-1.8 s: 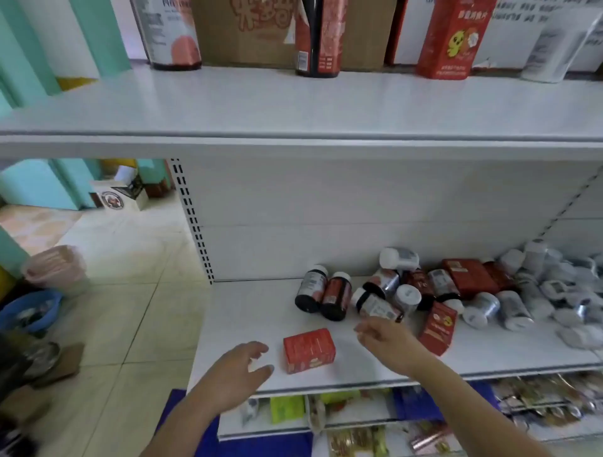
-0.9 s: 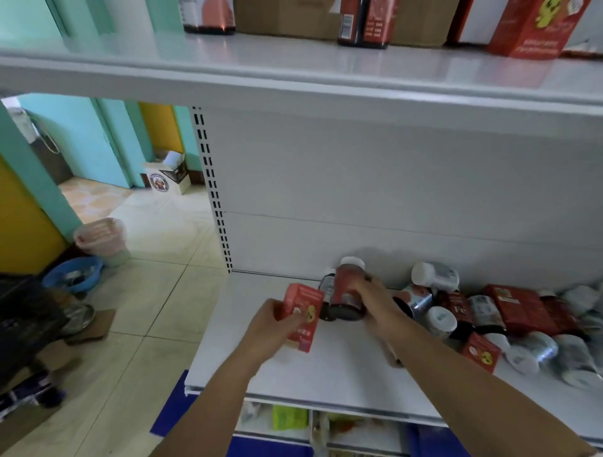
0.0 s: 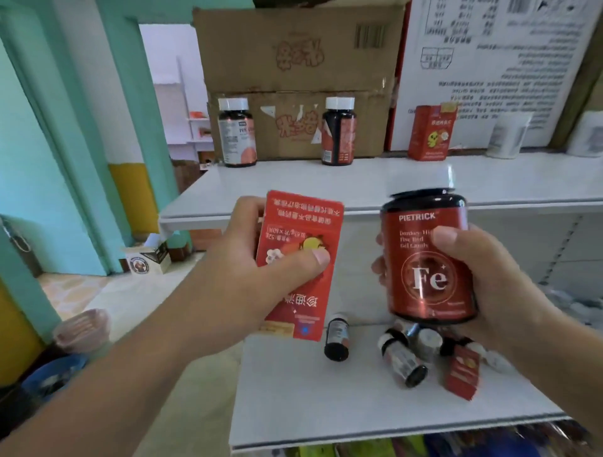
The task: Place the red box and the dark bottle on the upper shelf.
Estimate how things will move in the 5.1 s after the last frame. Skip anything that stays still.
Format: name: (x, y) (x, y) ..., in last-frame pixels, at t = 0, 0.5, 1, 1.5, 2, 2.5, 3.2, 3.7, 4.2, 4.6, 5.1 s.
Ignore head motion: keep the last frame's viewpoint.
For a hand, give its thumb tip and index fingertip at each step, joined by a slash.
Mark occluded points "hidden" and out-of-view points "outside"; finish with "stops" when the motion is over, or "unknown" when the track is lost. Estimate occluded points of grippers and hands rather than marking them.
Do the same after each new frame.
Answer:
small red carton with yellow chick: (299, 265) (322, 154) (329, 145) (349, 145) (480, 136) (469, 132) (455, 134) (460, 131) stops
dark bottle with red Fe label: (427, 247) (407, 139) (375, 133) stops
left hand: (338, 249)/(297, 213) (348, 150)/(323, 127) (343, 142)/(329, 126) (363, 136)/(345, 117) (503, 127)/(479, 105) (495, 122)/(473, 97) (476, 128)/(459, 114) (463, 126)/(449, 104) (444, 220)/(423, 206) (380, 342)/(366, 324) (348, 339)/(337, 331)
right hand: (452, 255)/(382, 218) (391, 136)/(396, 111) (369, 149)/(368, 129) (400, 164)/(391, 156) (506, 165)/(485, 156) (514, 170)/(489, 161) (513, 169)/(487, 161) (518, 166)/(498, 163) outside/(591, 217) (502, 358)/(486, 340) (404, 364)/(404, 345)

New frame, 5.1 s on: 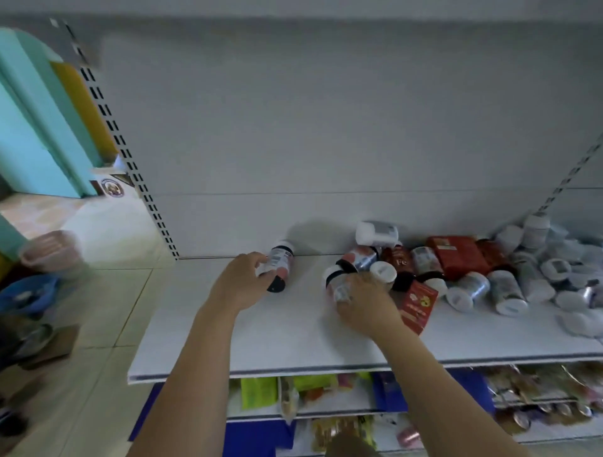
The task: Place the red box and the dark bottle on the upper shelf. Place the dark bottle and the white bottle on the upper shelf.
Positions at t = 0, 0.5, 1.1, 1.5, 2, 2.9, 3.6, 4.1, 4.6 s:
dark bottle with pink and white label: (277, 267) (282, 270) (131, 205) outside outside outside outside stops
dark bottle with pink and white label: (338, 285) (334, 283) (319, 221) outside outside outside outside stops
left hand: (274, 271)/(267, 260) (295, 269)/(289, 274) outside/(72, 156) unknown
right hand: (340, 300)/(347, 280) (325, 278)/(340, 270) (264, 237)/(251, 120) unknown

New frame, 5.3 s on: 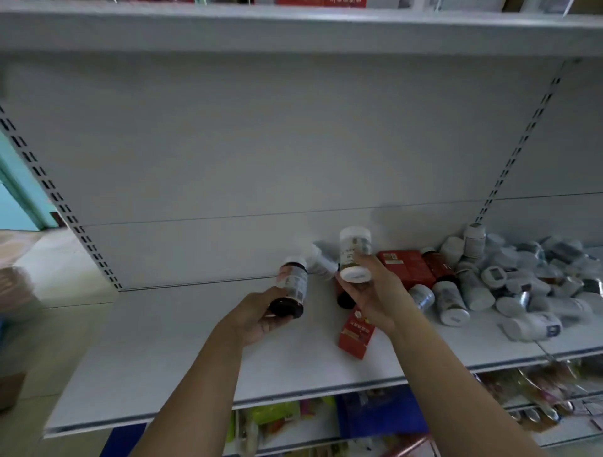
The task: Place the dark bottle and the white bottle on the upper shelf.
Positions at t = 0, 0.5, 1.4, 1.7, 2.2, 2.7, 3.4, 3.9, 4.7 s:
dark bottle with pink and white label: (290, 287) (188, 269) outside outside outside outside stops
white bottle with gold-trimmed label: (355, 254) (339, 261) outside outside outside outside outside outside outside
left hand: (288, 295)/(290, 299) (182, 294)/(211, 254) outside outside outside outside outside (520, 17)/(457, 32) (508, 19)/(457, 29)
right hand: (352, 255)/(346, 257) (326, 247)/(315, 231) outside outside outside outside outside outside (460, 8)/outside

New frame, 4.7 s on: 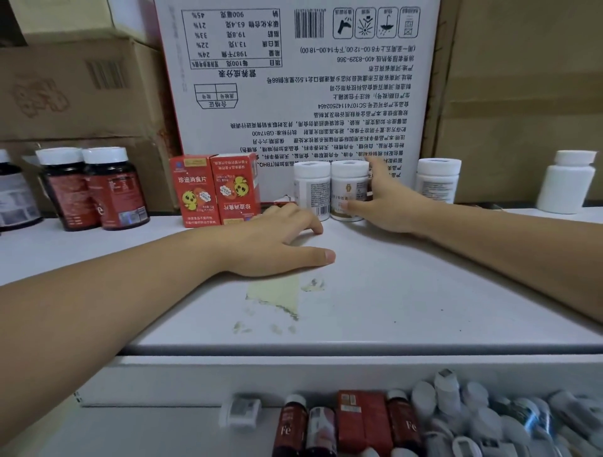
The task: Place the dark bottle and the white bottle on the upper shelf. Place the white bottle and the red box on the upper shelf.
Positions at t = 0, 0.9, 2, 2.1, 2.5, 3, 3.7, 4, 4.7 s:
white bottle with gold-trimmed label: (240, 412) (240, 412) (237, 417) (243, 410) (241, 412) (218, 441) outside (110, 257) (158, 221)
small red carton with yellow chick: outside outside outside outside outside outside outside (169, 245) (213, 205)
left hand: (334, 253)/(325, 234) outside/(76, 364) (220, 448)/(216, 419) (233, 430)/(226, 403) (252, 411)/(249, 406) (197, 452)/(217, 416) unknown
right hand: (342, 206)/(361, 162) outside/(370, 383) outside outside outside (274, 451)/(285, 430) outside (167, 189)/(177, 161) (216, 200)/(223, 155)

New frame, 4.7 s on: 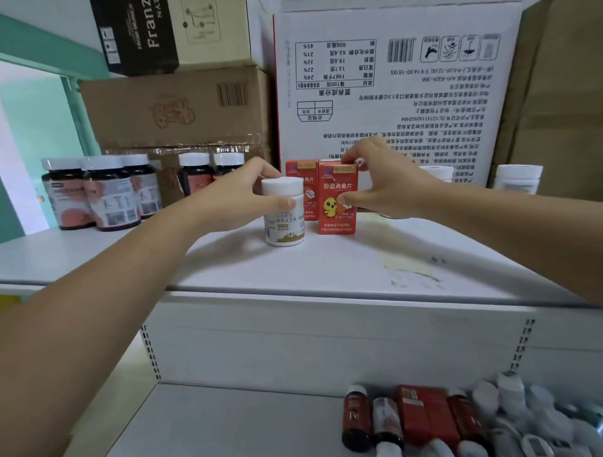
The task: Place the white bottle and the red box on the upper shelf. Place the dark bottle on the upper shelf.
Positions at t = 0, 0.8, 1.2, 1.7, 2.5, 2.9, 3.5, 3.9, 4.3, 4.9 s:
white bottle with gold-trimmed label: (284, 211) (389, 211) (417, 204) (411, 200) (406, 196) stops
dark bottle with red Fe label: (356, 418) (356, 418) (356, 418) (356, 418) (356, 418) (356, 418) (356, 418) (356, 418) (354, 417) (315, 449)
dark bottle with pink and white label: (387, 425) (387, 425) (387, 425) (387, 425) (387, 425) (387, 425) (387, 425) (387, 425) (387, 418) (392, 449)
left hand: (295, 201)/(282, 187) (410, 198)/(401, 170) (436, 195)/(432, 172) (419, 193)/(413, 192) (348, 259)/(346, 233) outside/(289, 381) outside (349, 446)/(338, 429) (367, 425)/(343, 433) outside/(314, 435)
right hand: (337, 195)/(341, 159) (446, 244)/(426, 227) (477, 243)/(454, 231) (479, 242)/(455, 228) (537, 263)/(513, 248) outside outside outside/(412, 451) (383, 438)/(408, 412) (399, 400)/(377, 404)

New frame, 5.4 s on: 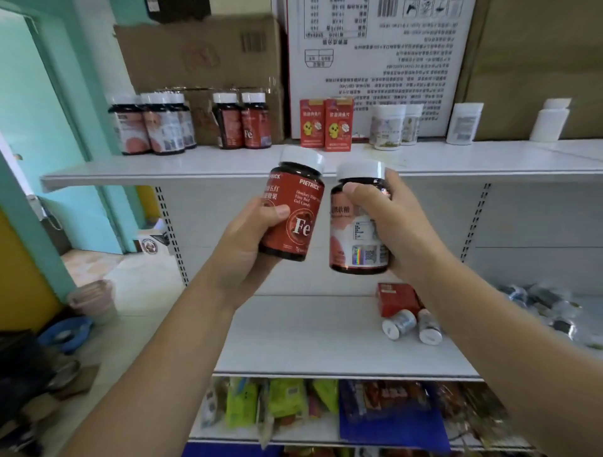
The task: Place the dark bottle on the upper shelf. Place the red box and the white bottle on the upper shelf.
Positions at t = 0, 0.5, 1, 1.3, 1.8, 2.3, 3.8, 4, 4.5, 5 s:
dark bottle with red Fe label: (291, 204) (240, 125) (227, 126) (217, 126) (222, 120) (222, 120) (222, 120) (222, 120) hidden hidden
dark bottle with pink and white label: (360, 219) (311, 122) (273, 126) (265, 124) (244, 125) (146, 126) (177, 129) (177, 129) hidden hidden
left hand: (291, 212)/(297, 199) (248, 127)/(226, 73) (231, 135)/(220, 89) (219, 133)/(208, 104) (201, 147)/(197, 137) (132, 162)/(134, 159) (326, 195)/(316, 183) (355, 252)/(341, 243) (374, 300)/(360, 298) (392, 288)/(392, 297)
right hand: (339, 189)/(350, 175) (297, 112)/(309, 78) (265, 132)/(269, 87) (258, 132)/(263, 85) (246, 136)/(241, 93) (141, 136)/(141, 90) (465, 178)/(453, 170) (490, 253)/(479, 242) (424, 318)/(420, 309) (404, 321)/(389, 307)

